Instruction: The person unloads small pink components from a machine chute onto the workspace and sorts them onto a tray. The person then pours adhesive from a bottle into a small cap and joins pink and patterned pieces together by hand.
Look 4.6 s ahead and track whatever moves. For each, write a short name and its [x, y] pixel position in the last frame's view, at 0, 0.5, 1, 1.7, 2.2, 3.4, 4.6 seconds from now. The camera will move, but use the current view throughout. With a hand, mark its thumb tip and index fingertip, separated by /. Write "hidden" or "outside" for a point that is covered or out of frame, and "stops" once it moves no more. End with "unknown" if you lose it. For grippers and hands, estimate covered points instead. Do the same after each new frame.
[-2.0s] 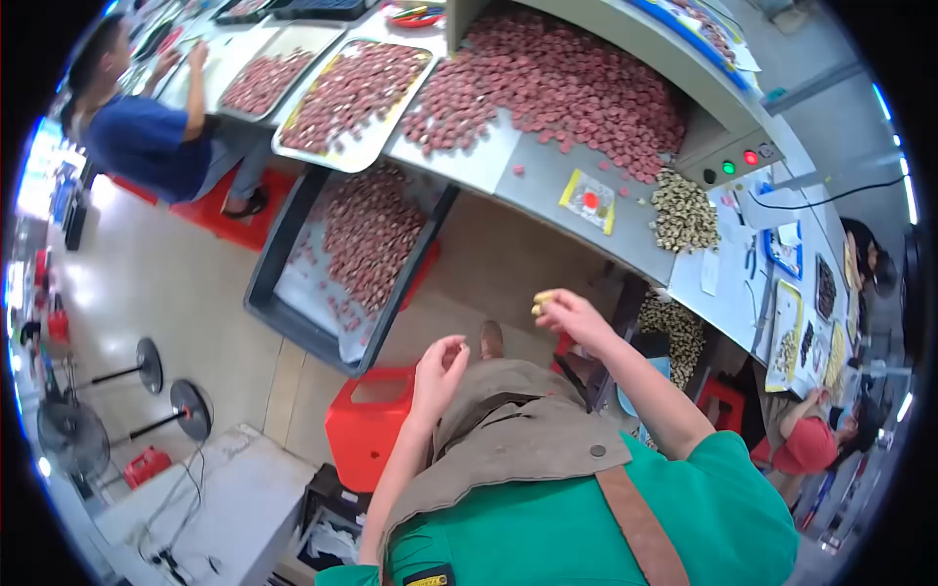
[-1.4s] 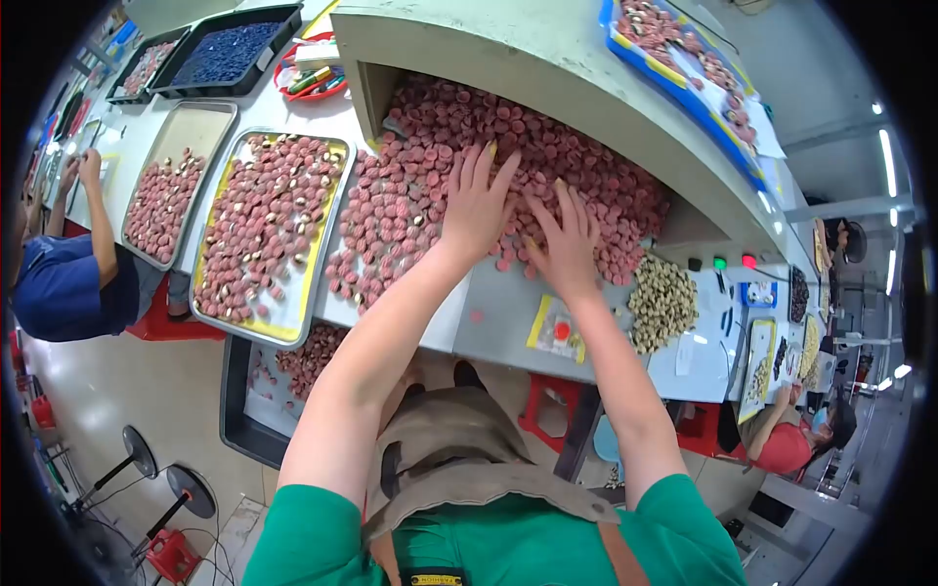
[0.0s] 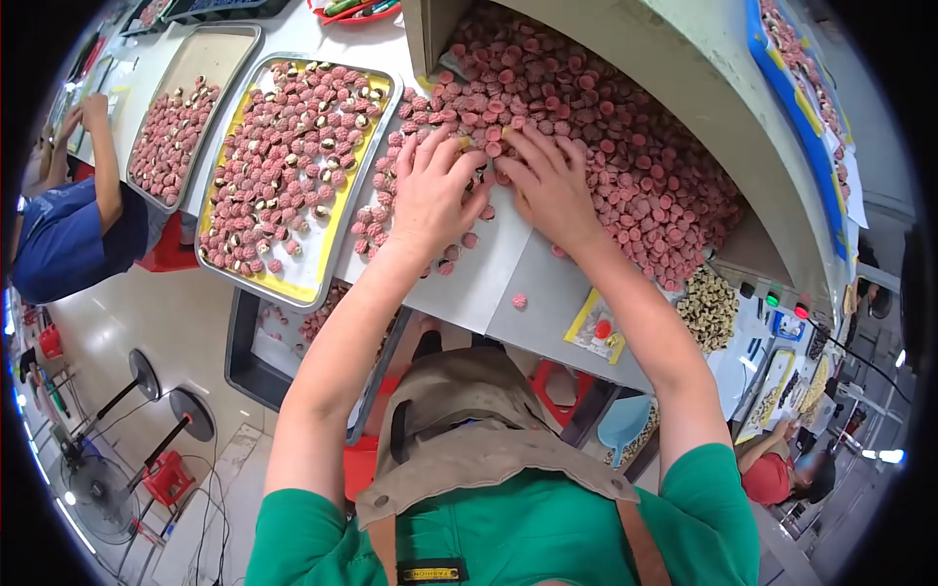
red plastic stool: [363, 463] [363, 463] [397, 469] [441, 476] [418, 437] [477, 419] [600, 428]
heap of small pink caps: [601, 154] [590, 148] [632, 164] stops
bunch of assembled pink patterned pieces: [410, 205] [408, 202] [430, 204] stops
left hand: [485, 182]/[482, 155] [474, 187]/[475, 160] [509, 335]/[526, 318] [561, 244]/[567, 226] [573, 251]/[580, 218] [558, 249]/[570, 223] [559, 258]/[596, 243]
right hand: [519, 181]/[506, 163] [579, 105]/[577, 86] [607, 273]/[612, 255] [486, 448]/[486, 449] [460, 442]/[463, 441] [494, 387]/[484, 389] [682, 412]/[681, 410]

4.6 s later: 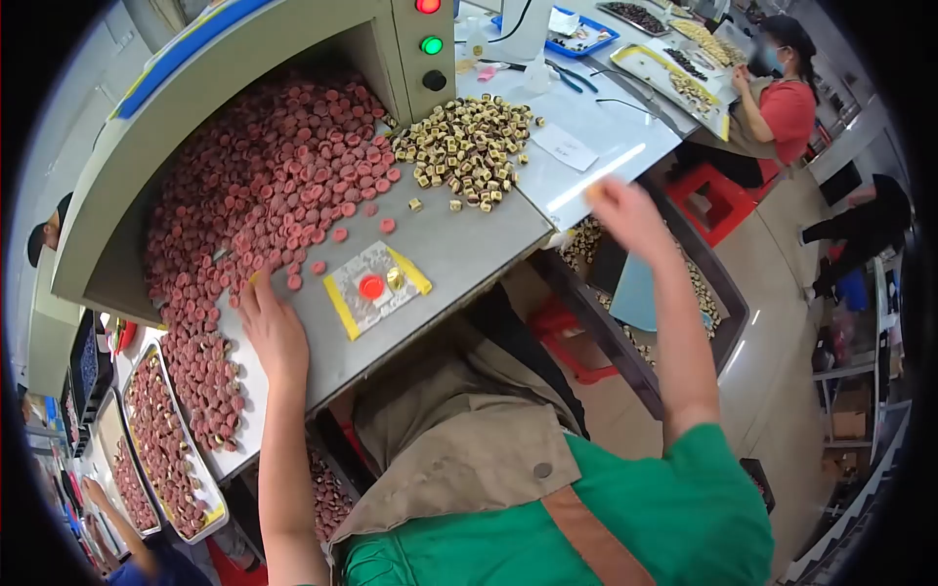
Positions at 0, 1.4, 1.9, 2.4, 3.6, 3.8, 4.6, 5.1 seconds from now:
white paper slip with writing: [564, 146] outside outside stops
folded white paper slip: hidden [197, 32] [197, 32] [197, 32] [170, 55] [174, 46] [192, 46] [206, 38]
right hand: [589, 199]/[594, 200] outside outside outside [170, 47]/[173, 45] [178, 30]/[180, 28] [202, 35]/[194, 42] outside

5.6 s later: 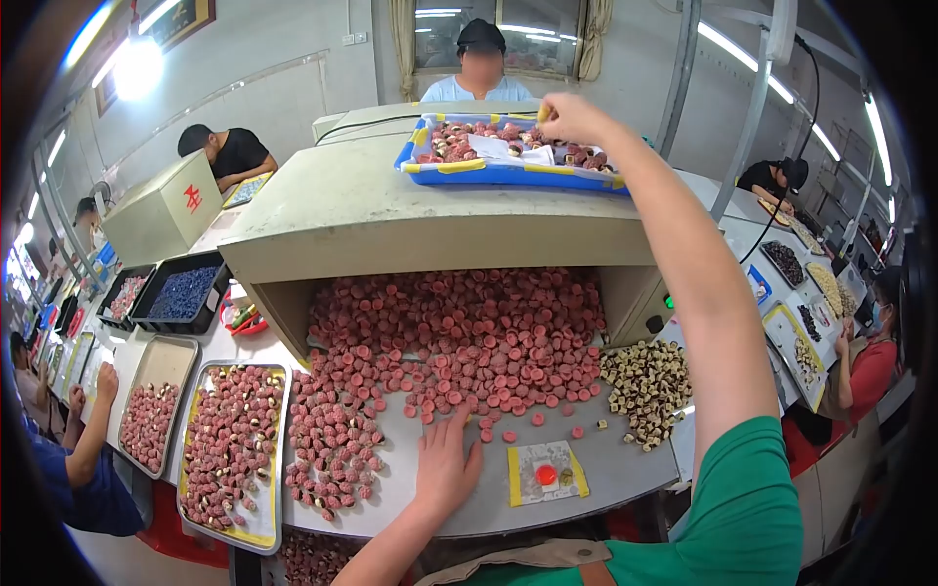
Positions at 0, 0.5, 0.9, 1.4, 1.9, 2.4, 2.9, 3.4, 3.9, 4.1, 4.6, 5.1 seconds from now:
heap of small pink caps: [466, 337] [466, 337] [466, 328] [474, 321] [476, 334] [466, 334] [429, 335] [423, 331] [405, 341] [399, 326] [399, 326] [399, 342]
left hand: [476, 448]/[465, 405] [470, 439]/[461, 402] [476, 434]/[447, 388] [483, 361]/[485, 317] [473, 264]/[468, 245] [387, 239]/[377, 225] [297, 391]/[287, 371] [279, 419]/[273, 401] [294, 468]/[282, 453] stops
right hand: [538, 129]/[540, 121] [548, 207]/[538, 183] [539, 410]/[513, 396] [512, 319]/[495, 307] [524, 243]/[531, 228] [519, 256]/[527, 238] [458, 295]/[451, 272] [357, 349]/[345, 345] [369, 309]/[365, 299] [363, 385]/[349, 374] [375, 381]/[362, 370] [397, 321]/[395, 313]

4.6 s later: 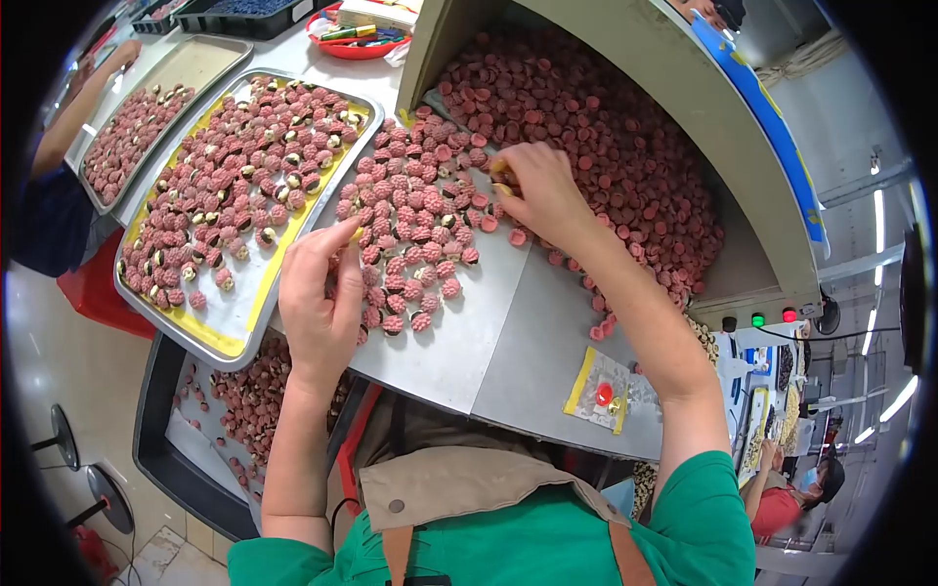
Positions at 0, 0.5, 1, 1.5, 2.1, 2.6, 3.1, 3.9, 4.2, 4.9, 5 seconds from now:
heap of small pink caps: [601, 161] [579, 169] [603, 175] [605, 172] [616, 187] stops
bunch of assembled pink patterned pieces: [410, 234] [410, 234] [410, 234] [410, 234] [410, 234] [410, 234] [410, 234] [410, 234] [396, 233] [392, 226] [391, 218]
left hand: [353, 250]/[353, 223] [353, 254]/[353, 222] [404, 284]/[399, 245] [390, 274]/[384, 246] [376, 272]/[374, 244] [372, 274]/[373, 247] [352, 357]/[347, 332] [380, 369]/[366, 332] [378, 342]/[375, 317] [426, 341]/[431, 304] [439, 321]/[446, 290]
right hand: [502, 189]/[496, 167] [576, 146]/[574, 136] [510, 200]/[510, 190] [557, 224]/[557, 213] [482, 203]/[484, 193] [516, 188]/[513, 179] [499, 246]/[496, 223] [494, 290]/[493, 256] [467, 305]/[467, 269] [488, 272]/[471, 267] [493, 263]/[480, 257]

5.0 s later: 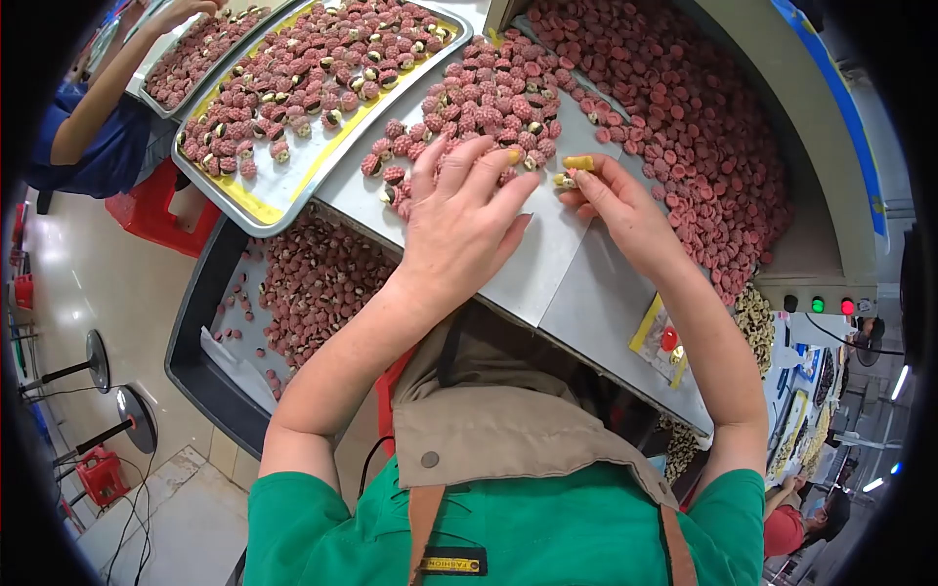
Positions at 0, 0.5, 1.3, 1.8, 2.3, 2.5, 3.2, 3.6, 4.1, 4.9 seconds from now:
bunch of assembled pink patterned pieces: [476, 120] [467, 113] [438, 124] [456, 105] [464, 101] [462, 94] [458, 130] [452, 128] stops
left hand: [520, 218]/[532, 184] [490, 188]/[495, 172] [336, 256]/[331, 238] [535, 137]/[544, 101] [466, 168]/[472, 131] [537, 123]/[541, 87] [563, 46]/[565, 36] [528, 37]/[531, 31] [522, 65]/[521, 52] [497, 57]/[503, 49]
right hand: [579, 171]/[564, 167] [533, 174]/[545, 139] [365, 236]/[368, 201] [566, 120]/[567, 105] [613, 131]/[616, 118] [575, 103]/[577, 88] [575, 99]/[562, 84] [582, 88]/[578, 78] [578, 100]/[570, 90] [543, 73]/[542, 58]

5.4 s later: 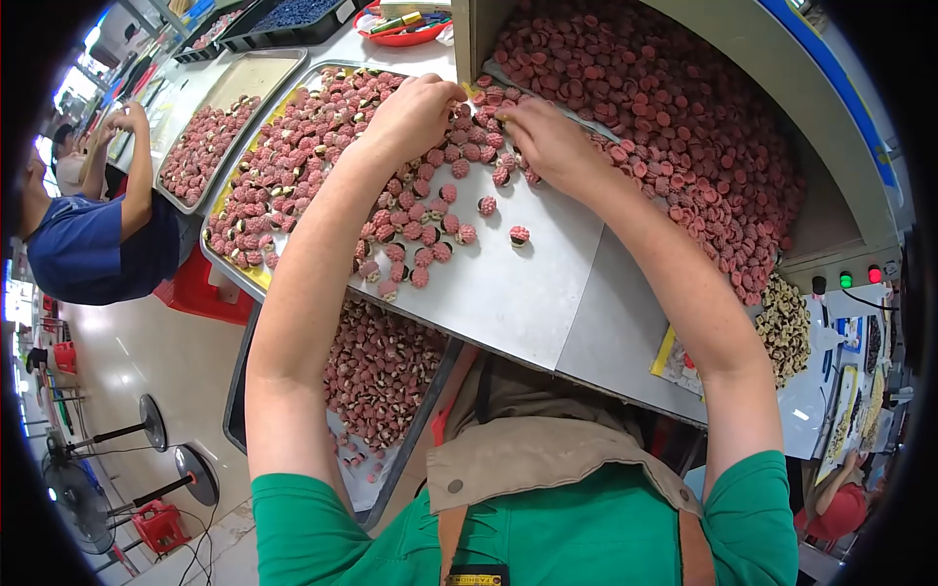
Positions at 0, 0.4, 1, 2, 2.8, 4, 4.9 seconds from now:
bunch of assembled pink patterned pieces: [437, 190] [436, 189] [437, 199] [464, 183] [414, 235] [346, 376] [346, 376]
left hand: [441, 107]/[458, 97] [427, 91]/[444, 87] [422, 126]/[441, 119] [468, 240]/[490, 224] [572, 281]/[560, 238] [461, 278]/[464, 256] [531, 361]/[542, 341]
right hand: [508, 127]/[502, 114] [528, 137]/[520, 128] [511, 142]/[498, 134] [513, 132]/[500, 123] [421, 125]/[418, 134] [604, 162]/[598, 151] [392, 334]/[356, 300]

